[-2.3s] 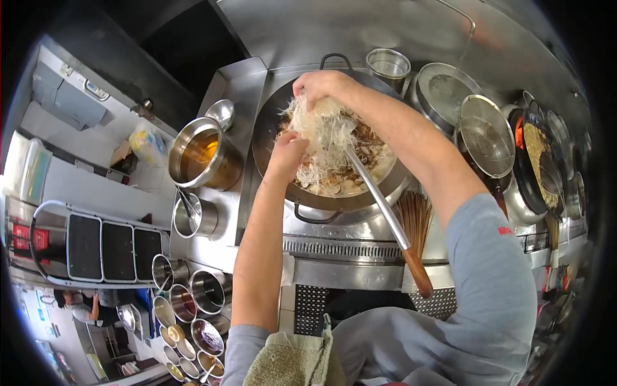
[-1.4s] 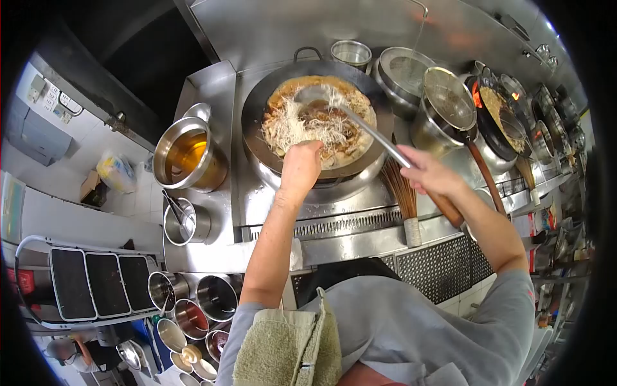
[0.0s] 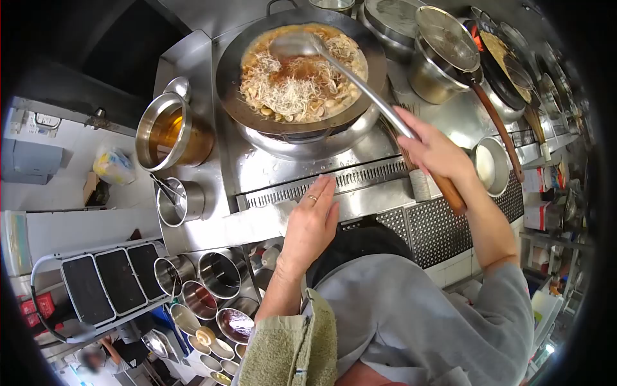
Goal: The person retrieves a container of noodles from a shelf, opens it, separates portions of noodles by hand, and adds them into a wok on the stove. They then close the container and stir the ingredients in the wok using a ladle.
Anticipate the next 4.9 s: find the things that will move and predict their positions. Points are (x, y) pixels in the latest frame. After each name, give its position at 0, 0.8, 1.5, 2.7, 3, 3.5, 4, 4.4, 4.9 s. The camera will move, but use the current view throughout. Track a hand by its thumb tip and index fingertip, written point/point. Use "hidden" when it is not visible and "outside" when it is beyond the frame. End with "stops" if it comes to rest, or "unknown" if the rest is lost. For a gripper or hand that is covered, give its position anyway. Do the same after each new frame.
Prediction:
long steel ladle with wooden handle: (371, 95) (373, 116) (365, 117) hidden hidden hidden hidden hidden hidden
translucent plastic lid: hidden hidden hidden outside (510, 382) outside hidden (549, 327) (543, 326)
left hand: (336, 205)/(335, 182) (360, 225)/(361, 206) (370, 234)/(372, 216) (525, 289)/(528, 286) (552, 282)/(551, 284) (543, 344)/(540, 348) (564, 305)/(562, 306) (563, 308)/(562, 301) (558, 302)/(554, 295)
right hand: (401, 144)/(392, 114) (405, 168)/(395, 136) (397, 161)/(385, 124) (536, 309)/(538, 305) (497, 385)/outside outside unknown

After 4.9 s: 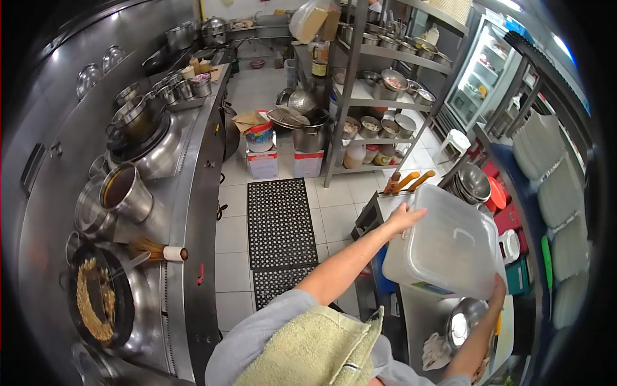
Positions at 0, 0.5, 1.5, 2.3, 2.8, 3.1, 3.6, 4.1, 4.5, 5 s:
translucent plastic noodle tub with label: (439, 251) (450, 271) (446, 254) (443, 260) (446, 256) (441, 248) (448, 262) stops
translucent plastic lid: (453, 241) (473, 264) (462, 255) (458, 257) (460, 248) (456, 238) (463, 256) stops
left hand: (423, 210)/(407, 206) (412, 257)/(436, 245) (421, 205)/(416, 199) (424, 228)/(423, 230) (422, 226)/(423, 230) (425, 231)/(419, 229) (416, 228)/(414, 226) (423, 224)/(425, 219) (399, 251)/(401, 251) (344, 284)/(344, 285)
right hand: (498, 270)/(492, 269) (451, 326)/(451, 324) (416, 325)/(430, 319) (402, 283)/(421, 267) (407, 279)/(419, 262) (416, 274)/(430, 268) (452, 320)/(450, 327) (328, 322)/(327, 325) (336, 334)/(335, 337) (358, 370)/(348, 359)

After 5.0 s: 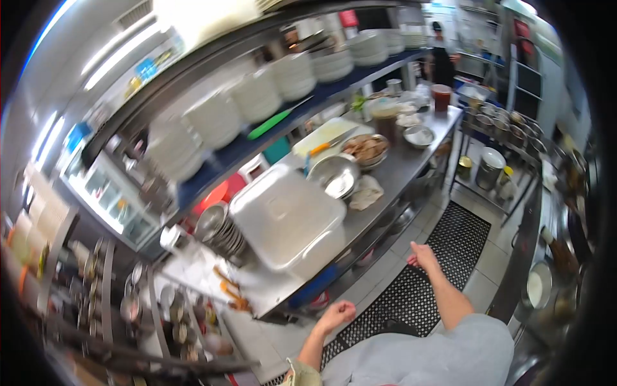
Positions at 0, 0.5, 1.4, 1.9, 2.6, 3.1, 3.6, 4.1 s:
long steel ladle with wooden handle: hidden (581, 214) (581, 214) (581, 214) (581, 214) hidden (582, 197) (584, 204)
left hand: (354, 309)/(354, 308) (360, 248)/(356, 244) (375, 301)/(378, 298) (460, 243)/(463, 239) (511, 140)/(513, 140) (525, 91)/(527, 85) (550, 158)/(554, 161) (547, 164)/(550, 169)
right hand: (413, 244)/(410, 259) (407, 267)/(406, 271) (392, 236)/(394, 221) (546, 205)/(545, 203) (583, 206)/(581, 211) (586, 211)/(587, 217) (576, 191)/(580, 199) (578, 197)/(583, 205)

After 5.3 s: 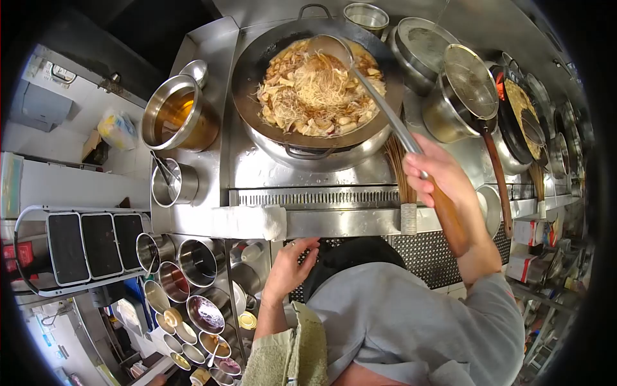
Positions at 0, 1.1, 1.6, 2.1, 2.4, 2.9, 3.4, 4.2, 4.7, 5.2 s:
long steel ladle with wooden handle: (390, 116) (336, 118) (322, 116) (304, 114) (291, 113) (373, 155) (365, 81) (375, 145) (383, 150) (375, 152)
left hand: (314, 253)/(316, 240) (158, 367)/(152, 366) unknown
right hand: (409, 155)/(395, 140) (377, 174)/(367, 144) unknown

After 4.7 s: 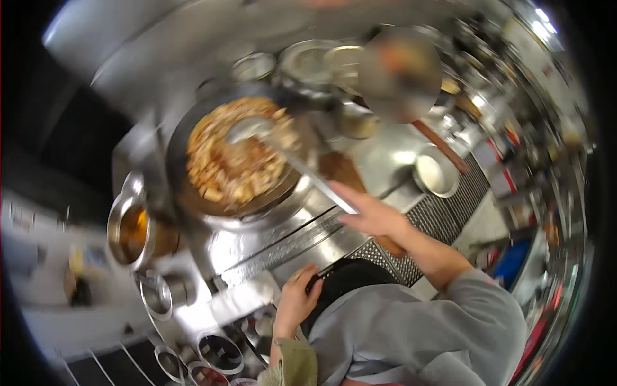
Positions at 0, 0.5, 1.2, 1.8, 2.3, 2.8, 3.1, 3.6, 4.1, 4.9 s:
mesh skimmer with wire handle: (438, 73) (438, 73) (436, 73) (438, 39) (431, 65) (440, 64) (450, 63) (461, 65) (447, 41) (433, 43)
left hand: (325, 283)/(322, 270) (377, 276)/(371, 266) (438, 185)/(440, 183) (456, 148)/(447, 151) (449, 161)/(440, 165) (445, 159)/(436, 162) (444, 155)/(433, 156) (453, 186)/(440, 182) (476, 228)/(469, 231) (468, 232)/(460, 237)
right hand: (340, 216)/(334, 179) (474, 234)/(463, 216) (483, 103)/(477, 94) (483, 69)/(477, 63) (479, 83)/(472, 84) (491, 90)/(485, 89) (501, 90)/(493, 86) (513, 94)/(506, 88) (486, 72)/(481, 68) (483, 76)/(478, 69)

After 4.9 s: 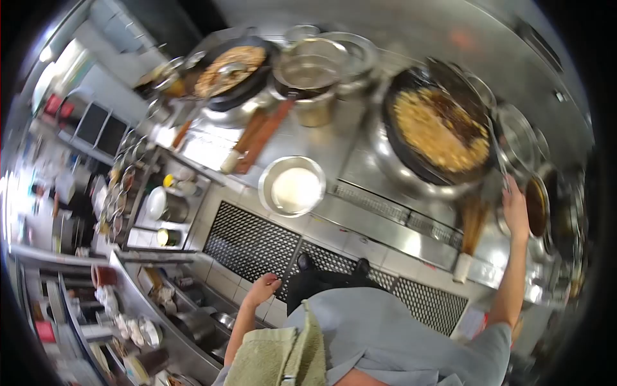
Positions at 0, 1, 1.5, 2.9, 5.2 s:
long steel ladle with wooden handle: (202, 104) (202, 104) (183, 89) (208, 65) (128, 52)
mesh skimmer with wire handle: (459, 90) (439, 129) stops
left hand: (277, 282)/(274, 278) (171, 208)/(174, 203) (171, 214)/(172, 213) (102, 75)/(98, 73) (98, 53)/(93, 50)
right hand: (507, 193)/(507, 175) (202, 108)/(209, 116) (176, 106)/(190, 96) (205, 89)/(212, 74) (94, 60)/(107, 49)

